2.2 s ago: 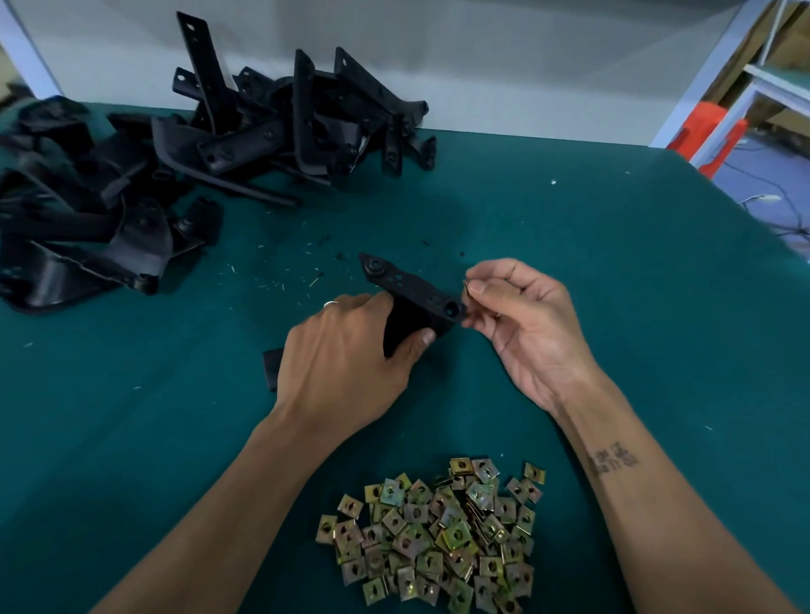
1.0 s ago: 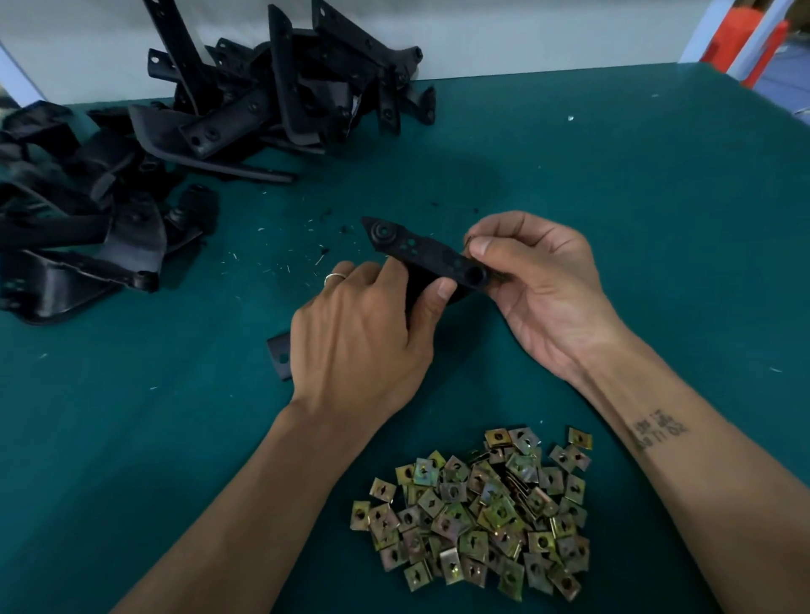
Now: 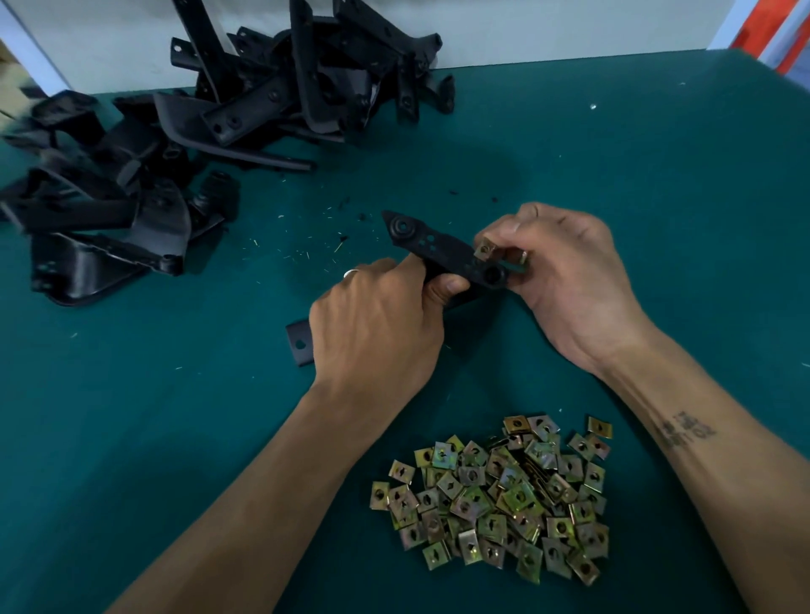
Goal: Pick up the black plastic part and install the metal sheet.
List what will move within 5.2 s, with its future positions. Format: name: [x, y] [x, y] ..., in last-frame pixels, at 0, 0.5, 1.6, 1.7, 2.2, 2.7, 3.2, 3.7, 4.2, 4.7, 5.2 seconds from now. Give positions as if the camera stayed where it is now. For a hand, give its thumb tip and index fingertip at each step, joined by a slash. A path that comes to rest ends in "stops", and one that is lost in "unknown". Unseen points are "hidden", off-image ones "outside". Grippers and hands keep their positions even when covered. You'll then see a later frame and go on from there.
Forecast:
black plastic bracket: [428, 272] [421, 271] [410, 263] [418, 267] [423, 268] [424, 263] [427, 263] [454, 280] stops
brass-coloured metal clip: [485, 249] [472, 252] [453, 249] [459, 253] [463, 249] [465, 244] [467, 246] [500, 275] [505, 285] stops
brass-coloured metal clip: [600, 427] [600, 427] [600, 427] [600, 427] [593, 437] [615, 431] [563, 325] [510, 220] [490, 229] [470, 238] [469, 234]
left hand: [459, 258]/[416, 293] [439, 258]/[404, 293] [436, 255]/[398, 285] [442, 261]/[398, 290] [448, 261]/[403, 300] [450, 257]/[405, 297] [453, 258]/[408, 296] [487, 281]/[439, 297] [491, 282]/[442, 289] [492, 282]/[449, 284] [493, 281]/[450, 285]
right hand: [488, 236]/[512, 255] [503, 222]/[482, 251] [499, 211]/[469, 249] [519, 255]/[510, 264] [596, 446]/[573, 430] [613, 442]/[610, 420] [604, 399]/[601, 407] [502, 233]/[502, 208] [466, 237]/[471, 230] [475, 239]/[479, 231] [472, 237]/[485, 234]

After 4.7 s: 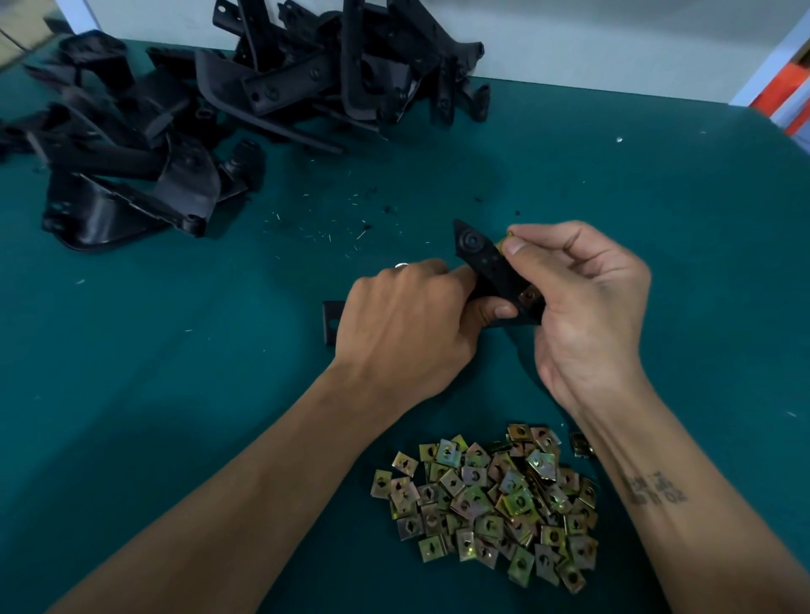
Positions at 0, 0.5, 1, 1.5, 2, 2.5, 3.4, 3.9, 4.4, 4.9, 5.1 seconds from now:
brass-coloured metal clip: [529, 296] [529, 294] [527, 294] [532, 303] hidden hidden [520, 278] [516, 280] [529, 296] stops
brass-coloured metal clip: hidden hidden hidden hidden hidden hidden [450, 490] [555, 300] [526, 227] [498, 242] [496, 242]
left hand: [519, 292]/[469, 287] [520, 291]/[470, 289] [496, 283]/[454, 295] [477, 292]/[452, 309] [474, 290]/[450, 308] [485, 282]/[459, 274] [493, 268]/[450, 294] [483, 273]/[453, 297] [495, 287]/[459, 309] [496, 285]/[460, 300] [486, 287]/[458, 305]
right hand: [506, 248]/[513, 241] [504, 245]/[519, 245] [497, 246]/[507, 248] [516, 254]/[513, 255] [499, 236]/[494, 278] unknown

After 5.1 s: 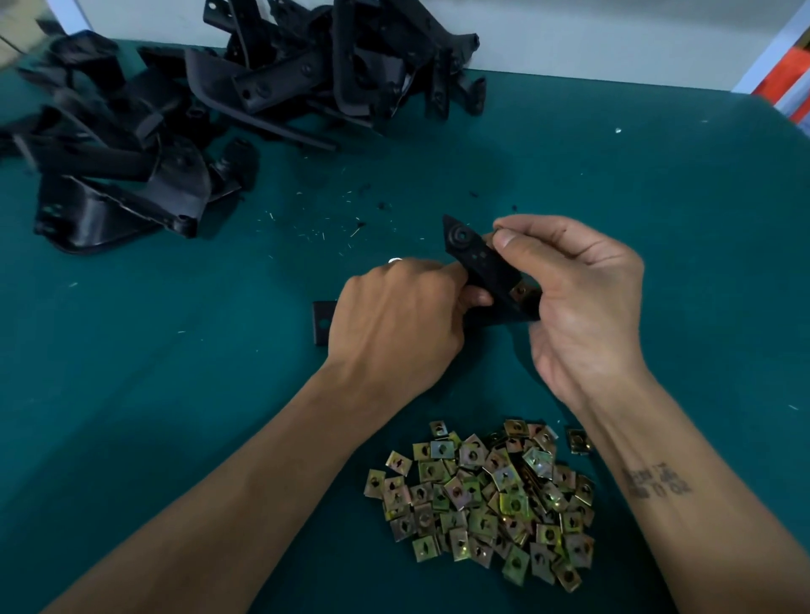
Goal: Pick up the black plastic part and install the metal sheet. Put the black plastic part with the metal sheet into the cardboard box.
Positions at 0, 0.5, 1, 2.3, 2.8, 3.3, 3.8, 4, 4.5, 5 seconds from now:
black plastic bracket: [225, 99] [225, 99] [225, 99] [225, 99] [225, 99] [225, 99] [225, 99] [276, 77] [313, 165] [365, 248]
left hand: [480, 284]/[452, 303] [476, 284]/[443, 304] [451, 299]/[439, 312] outside unknown
right hand: [495, 241]/[496, 237] [488, 244]/[499, 242] [492, 253]/[508, 259] unknown

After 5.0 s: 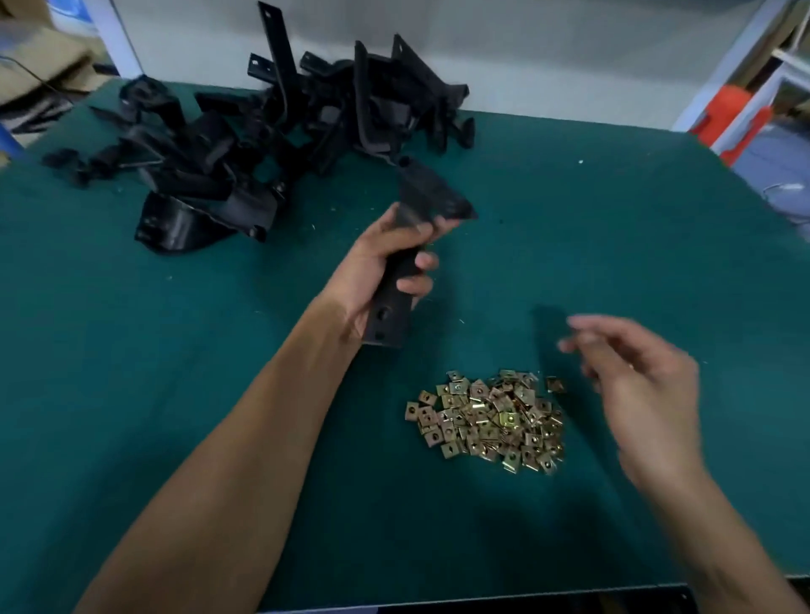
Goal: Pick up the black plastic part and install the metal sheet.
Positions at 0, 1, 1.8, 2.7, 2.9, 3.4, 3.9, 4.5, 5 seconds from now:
black plastic bracket: [405, 247] [434, 263] [436, 267] [441, 270] [439, 271] [433, 269] [414, 246] [434, 255] [433, 255]
brass-coloured metal clip: [554, 385] [559, 363] [573, 360] [550, 377] hidden hidden hidden hidden hidden
brass-coloured metal clip: hidden hidden hidden hidden [522, 382] [517, 304] [512, 229] [503, 238] [495, 245]
left hand: [430, 231]/[425, 214] [448, 240]/[461, 245] [454, 244]/[468, 249] [457, 249]/[471, 256] [455, 250]/[470, 257] [457, 253]/[460, 259] [441, 231]/[434, 246] [463, 247]/[452, 255] [461, 246]/[450, 257]
right hand: [577, 338]/[566, 323] [561, 367]/[551, 346] [585, 355]/[576, 354] [555, 371]/[549, 346] [526, 385]/[516, 373] [528, 264]/[527, 251] [510, 235]/[502, 216] [496, 227]/[493, 238] [498, 248]/[507, 233]

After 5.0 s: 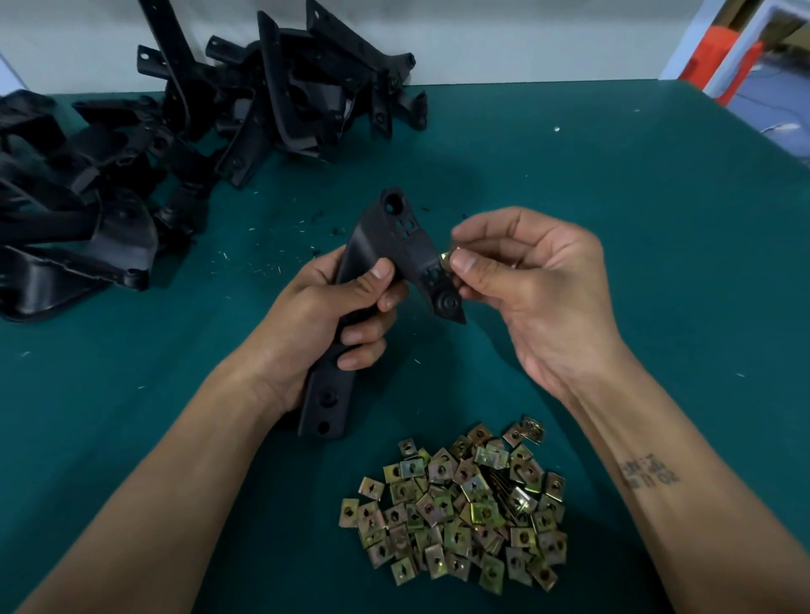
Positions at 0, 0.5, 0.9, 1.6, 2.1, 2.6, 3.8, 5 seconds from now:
brass-coloured metal clip: [445, 261] [441, 248] [440, 252] [431, 258] [438, 272] [439, 274] [444, 282] hidden
brass-coloured metal clip: hidden hidden hidden hidden [487, 413] [435, 212] [433, 223] hidden
left hand: [396, 269]/[384, 285] [390, 257]/[382, 271] [393, 256]/[384, 271] [389, 256]/[379, 275] [388, 252]/[381, 279] [388, 251]/[387, 271] [396, 256]/[406, 281] unknown
right hand: [450, 264]/[459, 244] [443, 254]/[456, 237] [443, 257]/[458, 250] [492, 371]/[483, 367] [495, 415]/[485, 424] [445, 218]/[437, 207] [439, 229]/[448, 222] unknown

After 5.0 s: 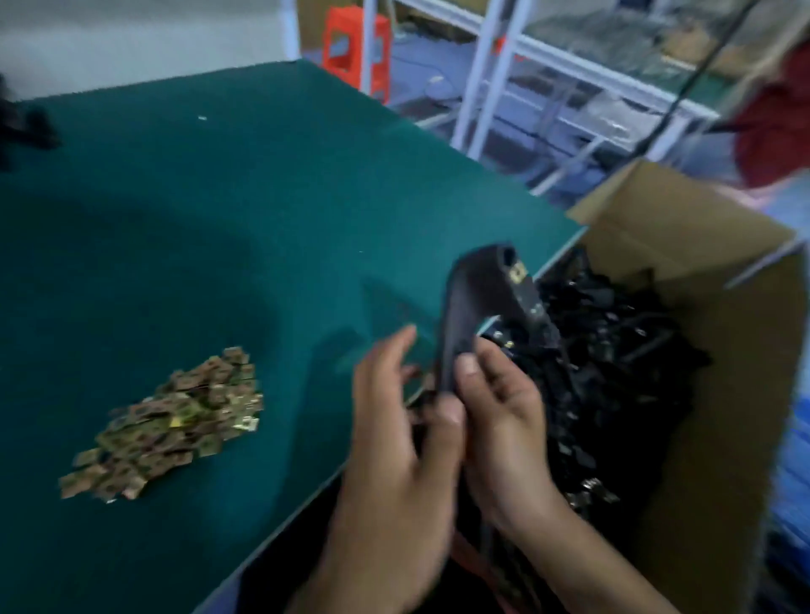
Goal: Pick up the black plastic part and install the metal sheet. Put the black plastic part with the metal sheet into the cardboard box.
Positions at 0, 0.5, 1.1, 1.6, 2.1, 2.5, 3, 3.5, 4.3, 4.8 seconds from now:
black plastic bracket: outside outside outside outside outside outside [75, 347] [71, 360] [45, 362] [48, 365]
brass-coloured metal clip: hidden hidden hidden hidden hidden hidden [258, 354] [208, 297] [77, 282] [99, 229]

